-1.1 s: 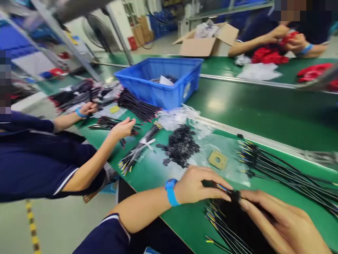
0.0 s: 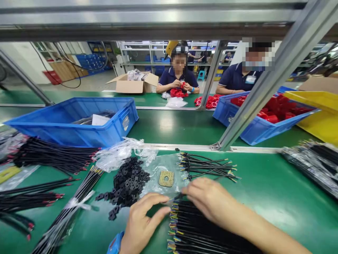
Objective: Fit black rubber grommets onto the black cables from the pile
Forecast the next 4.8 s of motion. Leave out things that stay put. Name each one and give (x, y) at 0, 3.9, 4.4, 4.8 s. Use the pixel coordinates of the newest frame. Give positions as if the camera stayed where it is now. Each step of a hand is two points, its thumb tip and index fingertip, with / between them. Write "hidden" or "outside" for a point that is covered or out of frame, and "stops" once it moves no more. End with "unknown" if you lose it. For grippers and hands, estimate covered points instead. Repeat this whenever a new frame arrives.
black cable with colored wire ends: (186, 194) (201, 161) hidden hidden
black rubber grommet: (178, 197) (191, 166) hidden hidden
left hand: (169, 205)/(169, 202) (155, 212)/(162, 211) (145, 198)/(142, 214) (116, 177)/(118, 173)
right hand: (190, 193)/(183, 192) (192, 163)/(194, 166) (198, 199)/(194, 201) (192, 204)/(190, 205)

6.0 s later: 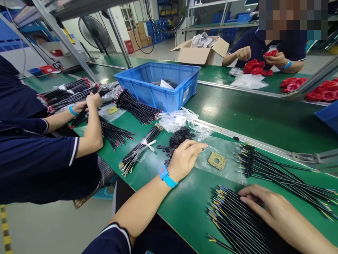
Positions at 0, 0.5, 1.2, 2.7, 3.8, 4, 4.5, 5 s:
black cable with colored wire ends: hidden hidden (254, 186) (260, 198) (267, 215) (267, 217) (267, 216) (262, 219)
black rubber grommet: (204, 148) (204, 149) (206, 152) (218, 167) (226, 194) (224, 192) (233, 194) (232, 200)
left hand: (200, 149)/(207, 146) (208, 156)/(208, 144) (210, 158)/(209, 146) (223, 175)/(220, 164) (235, 208)/(233, 191) (237, 205)/(232, 190) (236, 204)/(226, 190) (241, 215)/(235, 196)
right hand: (241, 196)/(239, 197) (244, 198)/(242, 199) (239, 181)/(231, 175) (266, 210)/(248, 185) (249, 206)/(240, 202) (250, 205)/(241, 201) (244, 202)/(237, 199) (243, 206)/(234, 201)

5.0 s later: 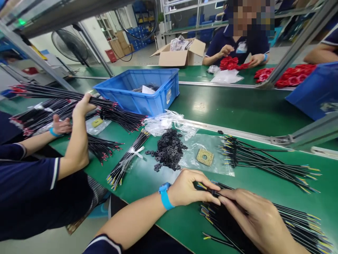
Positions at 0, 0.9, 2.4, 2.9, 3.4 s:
black cable with colored wire ends: (243, 207) (239, 207) (245, 206) (280, 172) (267, 162)
black rubber grommet: (217, 195) (215, 198) (216, 191) (256, 162) (244, 155)
left hand: (224, 207)/(220, 189) (221, 207)/(220, 196) (223, 204)/(220, 189) (204, 169)/(204, 158) (193, 159)/(195, 157)
right hand: (224, 199)/(218, 195) (220, 200)/(215, 203) (224, 197)/(217, 193) (270, 170)/(261, 160) (253, 164)/(248, 154)

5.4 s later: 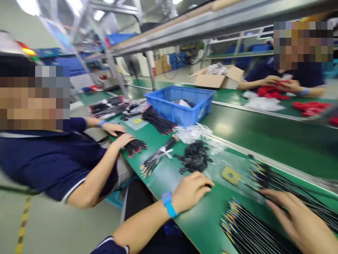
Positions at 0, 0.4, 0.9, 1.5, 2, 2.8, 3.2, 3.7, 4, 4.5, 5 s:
black cable with colored wire ends: (283, 207) (306, 228) outside (314, 228) (294, 223) (274, 211) (280, 215) (275, 220) (272, 226) (268, 228) (268, 230)
black rubber grommet: (209, 186) (212, 172) (216, 174) (217, 166) (216, 160) (229, 176) (232, 184) (233, 193) (233, 196) (239, 204) (239, 206)
left hand: (213, 190)/(216, 187) (213, 172)/(214, 168) (214, 176)/(216, 172) (220, 168)/(217, 162) (220, 160)/(216, 160) (231, 176)/(228, 176) (236, 186)/(230, 183) (239, 196)/(235, 192) (241, 202)/(238, 198) (242, 206)/(240, 202) (242, 209)/(240, 204)
right hand: (269, 206)/(263, 196) (273, 212)/(262, 195) outside/(277, 225) (267, 201)/(257, 187) (253, 192)/(253, 194) (267, 214)/(256, 194) (275, 222)/(261, 196) (257, 212)/(249, 204) (252, 211)/(244, 209) (248, 212)/(239, 208) (246, 210)/(238, 210)

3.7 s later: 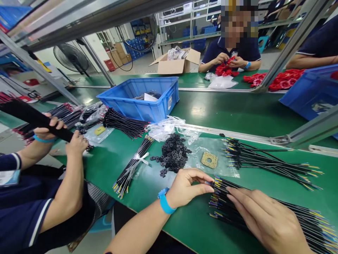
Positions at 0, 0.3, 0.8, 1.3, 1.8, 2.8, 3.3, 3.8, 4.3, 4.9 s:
black cable with colored wire ends: (251, 201) (250, 209) (248, 211) (248, 213) (246, 210) (247, 214) (255, 208) (272, 158) hidden hidden
black rubber grommet: (212, 186) (213, 189) (219, 195) (220, 198) (220, 194) (219, 197) (226, 191) (245, 150) hidden hidden
left hand: (218, 190)/(214, 182) (221, 195)/(218, 188) (223, 199)/(220, 191) (223, 202)/(221, 193) (221, 205)/(218, 181) (226, 208)/(223, 191) (219, 204)/(216, 175) (178, 152)/(186, 155) (182, 155)/(183, 153) (193, 169)/(193, 167)
right hand: (236, 198)/(228, 191) (232, 201)/(225, 198) (229, 201)/(220, 200) (227, 200)/(220, 201) (234, 200)/(227, 192) (229, 201)/(222, 197) (242, 197)/(231, 191) (254, 151)/(248, 148) (243, 192)/(239, 189) (234, 176)/(231, 173)

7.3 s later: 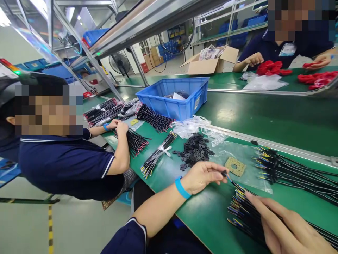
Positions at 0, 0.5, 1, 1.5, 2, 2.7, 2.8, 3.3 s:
black cable with colored wire ends: (269, 210) (284, 216) (285, 233) (276, 235) (274, 229) (302, 238) (316, 229) (333, 185)
black rubber grommet: (224, 173) (230, 185) (241, 201) (240, 210) (242, 207) (261, 209) (279, 202) (288, 167)
left hand: (226, 178)/(227, 172) (236, 197)/(232, 183) (246, 215)/(241, 197) (246, 222)/(248, 208) (248, 220)/(252, 205) (202, 152)/(201, 145) (196, 146)/(195, 143) (201, 166)/(201, 164)
right hand: (264, 217)/(251, 195) (279, 219)/(256, 196) (262, 214)/(252, 208) (249, 213)/(239, 209) (253, 212)/(246, 210) (274, 220)/(269, 212) (289, 214)/(283, 202) (298, 174)/(291, 161)

